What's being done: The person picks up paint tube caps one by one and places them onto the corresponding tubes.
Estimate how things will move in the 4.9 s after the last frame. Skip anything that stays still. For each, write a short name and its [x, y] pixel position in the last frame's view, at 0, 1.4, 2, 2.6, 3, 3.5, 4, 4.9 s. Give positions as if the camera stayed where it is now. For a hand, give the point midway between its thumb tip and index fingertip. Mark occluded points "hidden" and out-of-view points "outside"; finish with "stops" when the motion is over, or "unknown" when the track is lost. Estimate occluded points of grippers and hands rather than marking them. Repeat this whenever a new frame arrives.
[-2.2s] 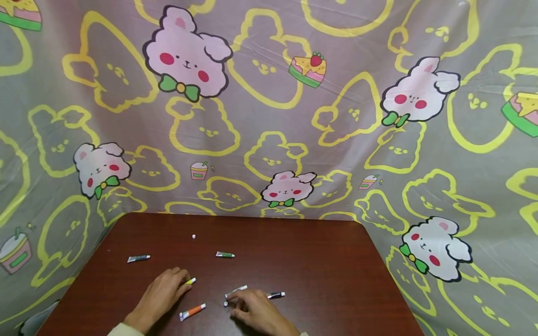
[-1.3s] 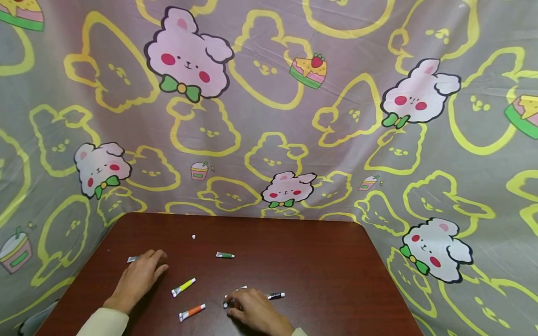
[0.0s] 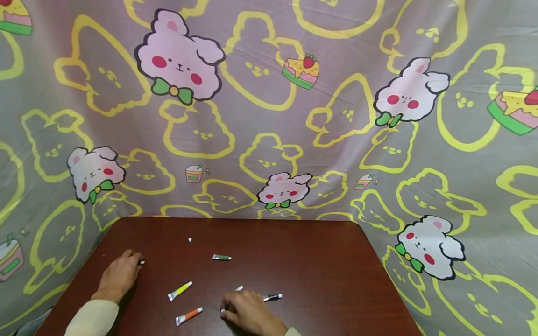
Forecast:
dark green paint tube: [139, 263] [155, 270] [169, 275] [181, 278] [190, 281] [200, 285] [206, 290] [219, 293]
small white cap: [223, 311] [230, 307] [238, 302] [240, 301] [241, 300] [241, 298] [242, 297] [243, 293]
left hand: [138, 265] [155, 272] [169, 278] [182, 282] [191, 285] [200, 288] [208, 293] [221, 295]
right hand: [221, 314] [229, 310] [237, 305] [240, 305] [240, 304] [239, 300] [240, 300] [242, 296]

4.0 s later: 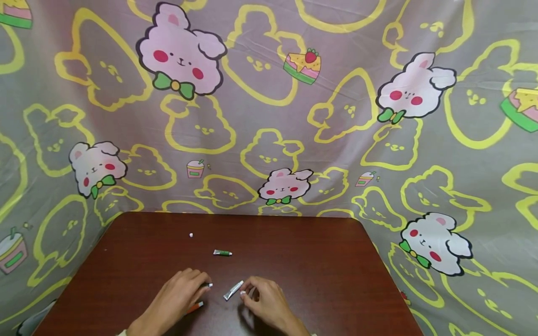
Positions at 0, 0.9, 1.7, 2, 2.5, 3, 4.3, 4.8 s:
dark green paint tube: [207, 285] [220, 288] [228, 290] stops
left hand: [209, 287] [221, 289] [229, 292] stops

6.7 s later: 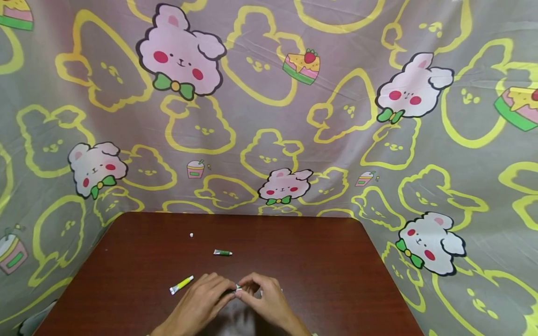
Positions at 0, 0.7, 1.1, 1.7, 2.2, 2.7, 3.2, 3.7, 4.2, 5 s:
dark green paint tube: [231, 291] [231, 291] [232, 293] [231, 292] [231, 293] [230, 293] [225, 286] [215, 277] [201, 273] [190, 268]
small white cap: [238, 289] [239, 291] [239, 292] [238, 292] [237, 291] [236, 292] [232, 285] [220, 277] [205, 272] [194, 267]
left hand: [236, 295] [235, 295] [235, 296] [236, 296] [235, 296] [235, 296] [228, 288] [216, 280] [201, 275] [188, 270]
right hand: [236, 291] [237, 292] [237, 293] [237, 293] [237, 295] [236, 294] [238, 284] [241, 278] [244, 272] [245, 263]

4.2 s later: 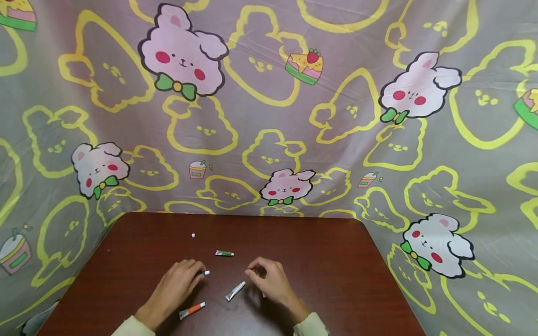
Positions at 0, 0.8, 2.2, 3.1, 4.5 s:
dark green paint tube: [203, 273] [192, 269] hidden [187, 270] [187, 270]
small white cap: [207, 273] [195, 268] hidden [193, 268] [193, 268]
left hand: [203, 276] [190, 271] [192, 266] [197, 250] [193, 239]
right hand: [246, 273] [247, 264] [243, 254] [239, 248] [230, 250]

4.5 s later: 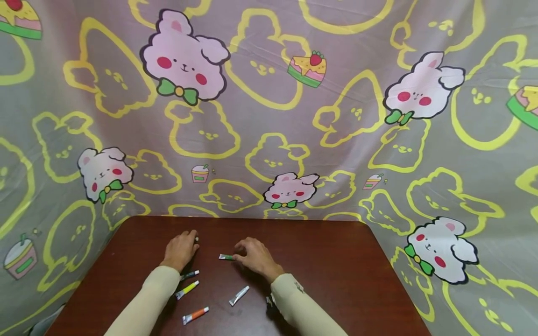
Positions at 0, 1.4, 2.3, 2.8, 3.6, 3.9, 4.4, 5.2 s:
bright green paint tube: [228, 258] [227, 258] [232, 257] [236, 260] [239, 262] [243, 263] [246, 266] [250, 275]
small white cap: [197, 239] hidden hidden [203, 243] [214, 250] [219, 253] [222, 259] [228, 267]
left hand: [196, 242] [197, 242] [195, 242] [204, 245] [216, 253] [220, 255] [223, 260] [231, 269]
right hand: [233, 254] [232, 262] [234, 258] [235, 260] [237, 263] [241, 264] [243, 269] [245, 280]

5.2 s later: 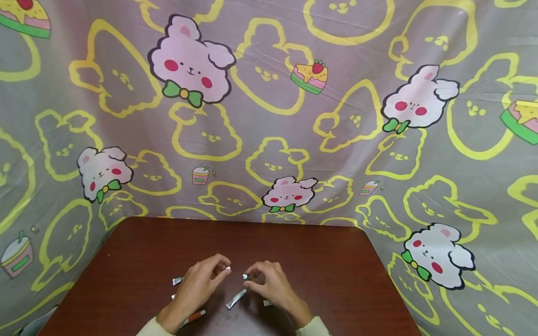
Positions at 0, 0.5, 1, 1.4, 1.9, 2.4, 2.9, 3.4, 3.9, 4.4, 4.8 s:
bright green paint tube: [249, 277] [249, 283] [249, 285] [249, 285] [249, 287] stops
small white cap: [228, 269] [232, 275] [238, 280] [239, 282] [240, 285] stops
left hand: [230, 271] [234, 278] [240, 283] [240, 286] [242, 288] stops
right hand: [244, 282] [245, 287] [244, 288] [243, 289] [243, 290] stops

